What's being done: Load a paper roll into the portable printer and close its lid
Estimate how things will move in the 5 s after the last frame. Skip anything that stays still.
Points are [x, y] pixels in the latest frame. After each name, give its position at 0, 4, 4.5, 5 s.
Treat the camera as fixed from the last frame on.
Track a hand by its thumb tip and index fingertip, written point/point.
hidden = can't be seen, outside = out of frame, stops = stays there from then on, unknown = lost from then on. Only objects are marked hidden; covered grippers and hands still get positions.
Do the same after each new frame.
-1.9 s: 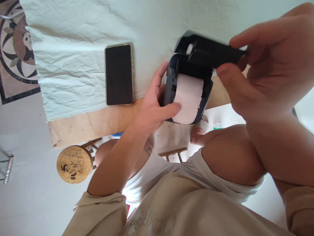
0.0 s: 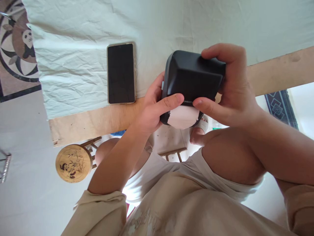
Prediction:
white paper roll with narrow core: [184, 115] [253, 50] stops
white paper roll with wide black core: [221, 63] [221, 63] [242, 43] [207, 73]
left hand: [186, 88]/[183, 79] [174, 75]/[185, 75] [172, 74]/[183, 76] [178, 75]/[185, 74]

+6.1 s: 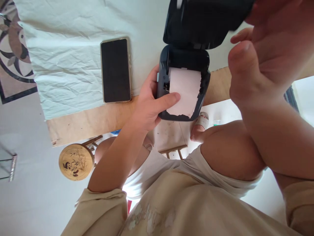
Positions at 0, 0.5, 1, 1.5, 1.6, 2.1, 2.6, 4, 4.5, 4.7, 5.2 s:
white paper roll with wide black core: [185, 85] [181, 102] [179, 112] [180, 111] [181, 112] [180, 112] [181, 111] [185, 106] [176, 106] [180, 100] [188, 83]
left hand: [182, 91]/[177, 72] [179, 88]/[173, 73] [176, 73]/[176, 74] [177, 76]/[176, 74] [176, 76]/[176, 74] [175, 77]/[177, 74] [176, 78]/[176, 74] [155, 67]/[176, 68] [153, 68]/[174, 69] [158, 66]/[181, 68] [171, 70]/[183, 74]
right hand: [233, 48]/outside [207, 81]/[208, 52] [192, 96]/[192, 48] [191, 99]/[191, 48] [192, 98]/[193, 49] [190, 96]/[191, 48] [191, 96]/[191, 50] [195, 88]/[191, 44] [194, 99]/[196, 36] [208, 88]/[219, 31] [254, 34]/[243, 34]

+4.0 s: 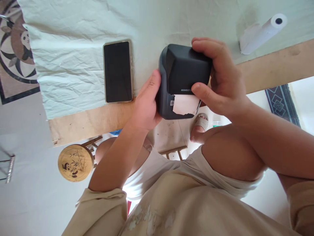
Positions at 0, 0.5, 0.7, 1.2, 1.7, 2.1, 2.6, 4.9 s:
white paper roll with narrow core: [264, 33] [264, 33] [264, 33] [264, 33] [264, 33] [264, 33] hidden [183, 74]
white paper roll with wide black core: [186, 104] [180, 103] [183, 98] [188, 83] [190, 84] [191, 90] [267, 20] hidden
left hand: [157, 68]/[177, 69] [155, 69]/[175, 70] [160, 67]/[182, 69] [172, 71]/[183, 75] [175, 73]/[183, 73] [178, 76]/[186, 75] [164, 68]/[181, 73] [170, 67]/[178, 71]
right hand: [195, 88]/[191, 47] [194, 98]/[196, 39] [207, 88]/[218, 35] [249, 38]/[239, 38] [207, 74]/[203, 66] [194, 95]/[198, 76] [249, 28]/[244, 22] [198, 82]/[201, 80]

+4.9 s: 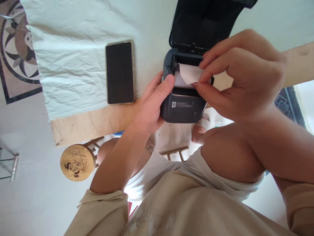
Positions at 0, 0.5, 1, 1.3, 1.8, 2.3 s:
white paper roll with narrow core: [187, 76] [187, 90] [192, 91] [188, 104] [187, 112] [184, 115]
left hand: [175, 69]/[183, 73] [184, 88]/[178, 76] [185, 96]/[180, 70] [185, 94]/[177, 62] [183, 95]/[176, 68] [180, 84]/[180, 76]

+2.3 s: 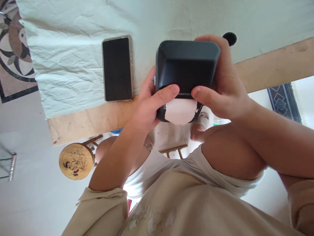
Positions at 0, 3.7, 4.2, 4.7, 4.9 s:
white paper roll with narrow core: [181, 110] [278, 23] stops
white paper roll with wide black core: [229, 40] [229, 40] [220, 48] [209, 58] [202, 55]
left hand: [178, 78]/[178, 71] [161, 65]/[183, 67] [164, 65]/[182, 67] [172, 66]/[183, 67] [170, 67]/[184, 68]

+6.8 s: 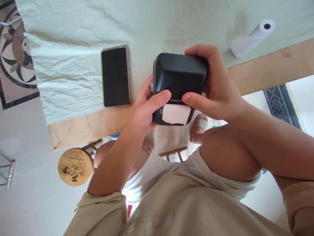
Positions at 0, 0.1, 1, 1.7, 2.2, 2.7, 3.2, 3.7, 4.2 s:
white paper roll with wide black core: [177, 113] [179, 113] [179, 112] [180, 111] [179, 112] [178, 107] [184, 87] [187, 94] [248, 29]
left hand: [169, 88]/[172, 82] [171, 87]/[173, 83] [169, 81]/[175, 77] [145, 74]/[171, 78] [148, 76]/[168, 83] [149, 71]/[174, 74] [164, 77]/[177, 77] [170, 79]/[180, 79] [154, 73]/[175, 76]
right hand: [182, 101]/[184, 57] [184, 99]/[184, 58] [186, 97]/[185, 57] [187, 97]/[185, 57] [187, 99]/[185, 58] [192, 97]/[198, 45] [225, 41]/[196, 41] [191, 97]/[191, 78] [253, 28]/[228, 27]

